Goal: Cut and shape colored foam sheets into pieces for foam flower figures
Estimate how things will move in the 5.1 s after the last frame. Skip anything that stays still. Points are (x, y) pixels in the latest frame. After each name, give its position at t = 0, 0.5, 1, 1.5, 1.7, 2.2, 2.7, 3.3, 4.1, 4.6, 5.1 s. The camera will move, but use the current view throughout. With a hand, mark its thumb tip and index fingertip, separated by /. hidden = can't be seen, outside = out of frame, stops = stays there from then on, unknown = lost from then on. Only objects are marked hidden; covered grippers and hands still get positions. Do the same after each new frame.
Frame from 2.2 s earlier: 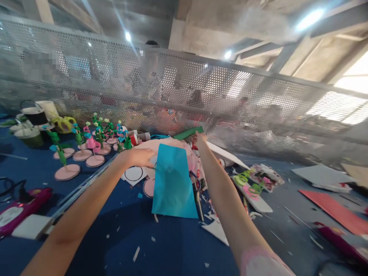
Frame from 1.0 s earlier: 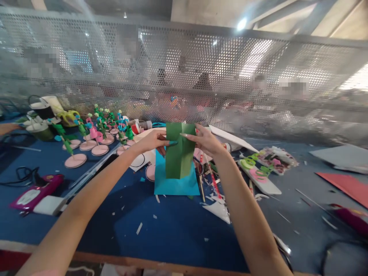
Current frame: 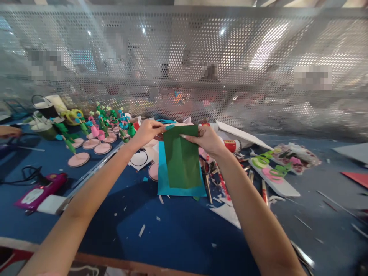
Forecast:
left hand: (172, 126)/(170, 131) (171, 127)/(168, 132) (171, 131)/(172, 133) (170, 131)/(169, 132) (169, 132)/(168, 134) (169, 134)/(166, 134) (169, 134)/(167, 136) (170, 137)/(165, 137) (166, 135)/(166, 135) (166, 135)/(167, 136) (168, 136)/(165, 136)

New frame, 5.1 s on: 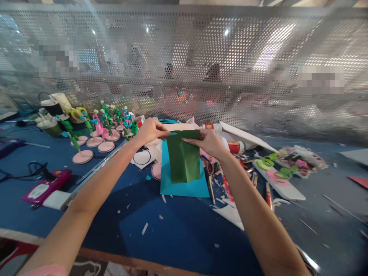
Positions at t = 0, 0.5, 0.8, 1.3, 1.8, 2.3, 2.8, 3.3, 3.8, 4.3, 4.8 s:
dark green sheet: (184, 156) (182, 157) (181, 157) (179, 168) (177, 174) (177, 174) (179, 166) (177, 167) (177, 172) (168, 173) (147, 147)
left hand: (173, 135)/(169, 136) (175, 136)/(167, 136) (175, 137)/(165, 135) (175, 146)/(166, 141) (176, 151)/(171, 146) (172, 149)/(175, 148) (173, 144)/(170, 143) (174, 146)/(169, 144) (176, 153)/(176, 146) (174, 146)/(178, 138) (174, 144)/(185, 133)
right hand: (184, 141)/(182, 137) (183, 142)/(181, 137) (182, 143)/(182, 139) (183, 134)/(185, 142) (173, 141)/(175, 146) (173, 142)/(175, 146) (207, 120)/(193, 138) (188, 131)/(186, 139) (178, 143)/(179, 150) (187, 151)/(186, 152) (189, 145)/(184, 153)

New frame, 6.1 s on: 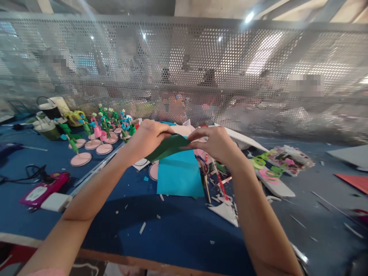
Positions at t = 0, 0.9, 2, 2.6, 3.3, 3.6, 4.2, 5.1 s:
dark green sheet: (167, 147) (168, 160) (168, 160) (167, 174) (163, 169) (157, 167) (168, 165) (172, 162)
left hand: (170, 133)/(175, 136) (163, 130)/(164, 127) (165, 139)/(163, 133) (172, 153)/(174, 137) (170, 146)/(173, 137) (171, 148)/(176, 138) (170, 149)/(176, 146) (167, 150)/(175, 147)
right hand: (186, 144)/(186, 142) (177, 137)/(176, 140) (176, 142)/(179, 147) (170, 141)/(174, 148) (174, 140)/(178, 149) (177, 156)/(175, 153) (173, 154)/(177, 155) (181, 150)/(180, 154)

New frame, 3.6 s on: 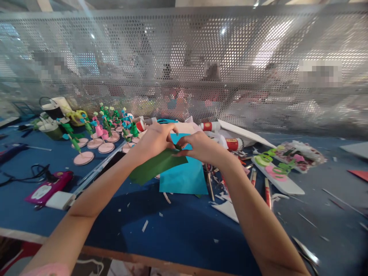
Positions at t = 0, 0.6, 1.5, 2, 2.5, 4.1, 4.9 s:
dark green sheet: (158, 165) (169, 163) (173, 160) (141, 149) (138, 141) (139, 145) (177, 144)
left hand: (172, 146)/(178, 135) (171, 147)/(178, 143) (168, 148)/(176, 144) (167, 145)/(177, 137) (168, 138)/(179, 126) (169, 140)/(178, 134) (168, 138)/(179, 129)
right hand: (178, 153)/(177, 150) (175, 151)/(178, 153) (183, 148)/(181, 152) (182, 141)/(181, 148) (182, 138)/(181, 145) (184, 140)/(182, 144) (188, 139)/(183, 147)

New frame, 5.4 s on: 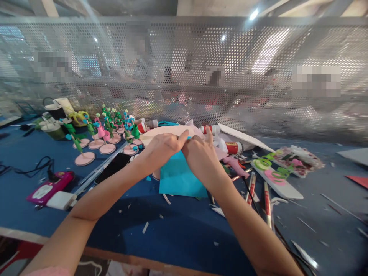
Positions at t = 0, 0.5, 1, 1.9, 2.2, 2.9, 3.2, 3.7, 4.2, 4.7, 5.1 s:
dark green sheet: (161, 147) (143, 146) (174, 143) (164, 174) (168, 176) (170, 176) (169, 177) (166, 186) (169, 212) (165, 203) (169, 176)
left hand: (167, 142)/(184, 132) (171, 143)/(186, 129) (167, 120)/(168, 116) (157, 154)/(154, 150) (156, 153)/(156, 149) (156, 156)/(153, 152) (156, 158)/(152, 152) (161, 164)/(158, 157) (169, 179)/(173, 154) (165, 174)/(171, 160) (160, 156)/(159, 147)
right hand: (188, 147)/(179, 147) (186, 146)/(180, 148) (178, 141)/(179, 126) (162, 163)/(166, 166) (166, 161)/(167, 165) (167, 161)/(169, 165) (166, 163)/(169, 166) (171, 152)/(173, 158) (162, 165)/(168, 174) (162, 163)/(166, 170) (178, 145)/(169, 148)

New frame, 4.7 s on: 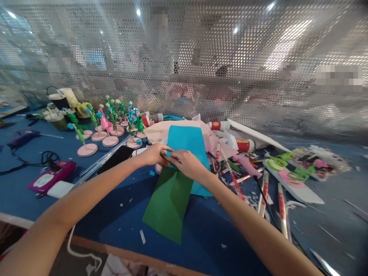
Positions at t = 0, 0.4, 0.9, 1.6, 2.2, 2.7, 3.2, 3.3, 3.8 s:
dark green sheet: (169, 199) (174, 171) (172, 179) (175, 187) (175, 176) (173, 179) (175, 187) stops
left hand: (169, 169)/(176, 155) (165, 150)/(163, 140) (168, 158)/(167, 146) (168, 161)/(171, 150) (169, 156)/(169, 142) (171, 159)/(170, 144) (171, 162)/(174, 143) (171, 163)/(175, 146) (170, 161)/(175, 148)
right hand: (167, 157)/(171, 164) (185, 138)/(175, 141) (172, 144)/(177, 146) (166, 151)/(169, 156) (188, 128)/(180, 145) (170, 143)/(175, 148) (168, 148)/(174, 154) stops

